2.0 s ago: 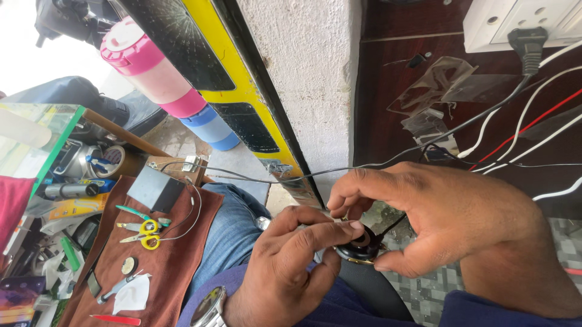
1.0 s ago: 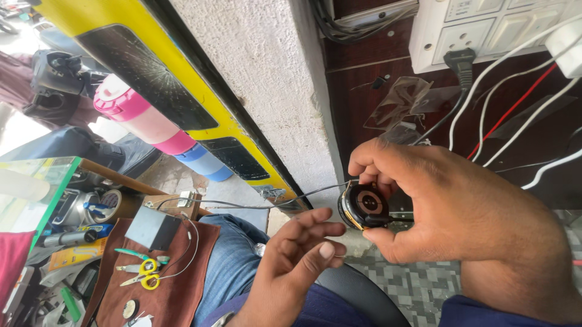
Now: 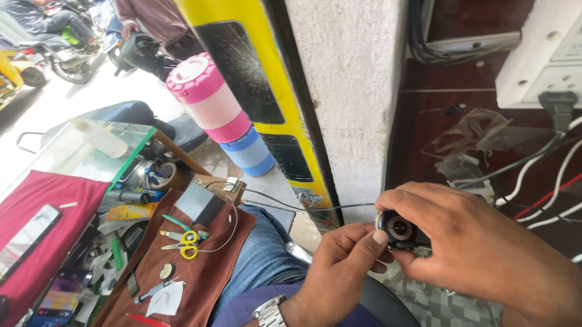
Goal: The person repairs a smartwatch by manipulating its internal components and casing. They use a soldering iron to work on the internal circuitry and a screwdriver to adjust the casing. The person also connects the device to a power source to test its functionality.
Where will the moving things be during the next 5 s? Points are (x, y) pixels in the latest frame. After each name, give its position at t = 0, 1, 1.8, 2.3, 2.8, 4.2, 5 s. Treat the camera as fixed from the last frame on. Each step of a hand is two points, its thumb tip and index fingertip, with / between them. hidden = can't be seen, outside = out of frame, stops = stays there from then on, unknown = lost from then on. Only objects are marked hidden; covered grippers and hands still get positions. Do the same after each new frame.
round black and gold smartwatch: (398, 228) outside (416, 241) (409, 227) (410, 223) outside outside
black watch charging cable: (509, 200) outside (448, 255) (446, 241) (479, 248) outside outside
left hand: (382, 234)/(400, 242) (356, 238)/(360, 227) (394, 235)/(407, 237) (397, 216)/(406, 217) (399, 210)/(393, 200) outside outside
right hand: (398, 259)/(387, 214) outside (423, 268)/(418, 238) (422, 268)/(425, 233) (427, 244)/(427, 230) outside outside

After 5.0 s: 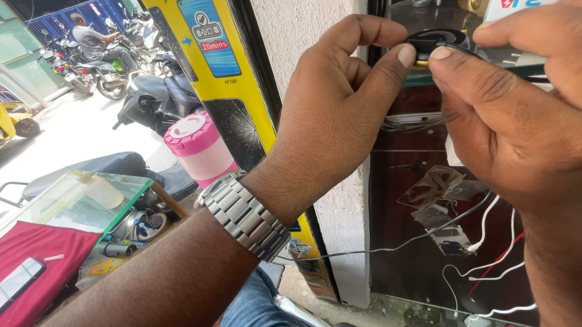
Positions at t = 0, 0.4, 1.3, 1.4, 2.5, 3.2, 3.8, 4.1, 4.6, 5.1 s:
round black and gold smartwatch: (431, 50) (412, 61) (412, 61) (412, 61) hidden hidden hidden hidden hidden hidden
black watch charging cable: (468, 53) (487, 68) (487, 68) (487, 68) hidden hidden hidden hidden hidden hidden
small round tin of flux: (184, 309) (184, 309) (184, 309) (184, 309) (184, 309) (184, 309) outside outside outside outside
left hand: (406, 61)/(397, 40) (397, 79)/(398, 54) (355, 231)/(376, 206) (299, 307)/(309, 286) outside outside outside outside outside outside
right hand: (450, 80)/(449, 64) (466, 247)/(485, 243) (325, 269)/(334, 258) (295, 292)/(295, 274) outside outside outside outside outside outside

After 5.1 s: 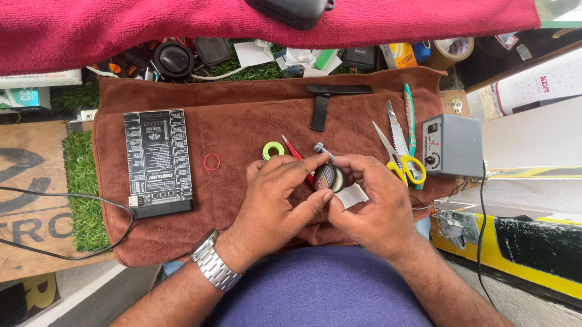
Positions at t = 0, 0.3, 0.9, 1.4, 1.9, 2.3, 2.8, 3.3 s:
round black flux tin lid: (324, 178) (325, 179) (330, 181) (336, 186) outside outside stops
small round tin of flux: (337, 178) (334, 180) (335, 181) (338, 187) outside outside stops
red tweezers, small screwdriver and white wipe: (338, 186) (338, 186) (338, 186) (338, 186) (332, 172) (323, 165) (364, 144) outside
black battery activation circuit board: (158, 163) (158, 163) (158, 163) (158, 163) (158, 163) (158, 163) (170, 150) (192, 162)
left hand: (329, 199)/(325, 159) (327, 195)/(328, 166) (328, 192)/(335, 169) (336, 200)/(343, 172) outside (217, 134)/(176, 91) (198, 182)/(140, 125) (230, 198)/(171, 133)
right hand: (333, 198)/(339, 164) (331, 201)/(336, 167) (332, 204)/(342, 170) (338, 208)/(346, 180) (332, 194)/(343, 151) (333, 185)/(332, 155) (368, 155)/(365, 146) outside

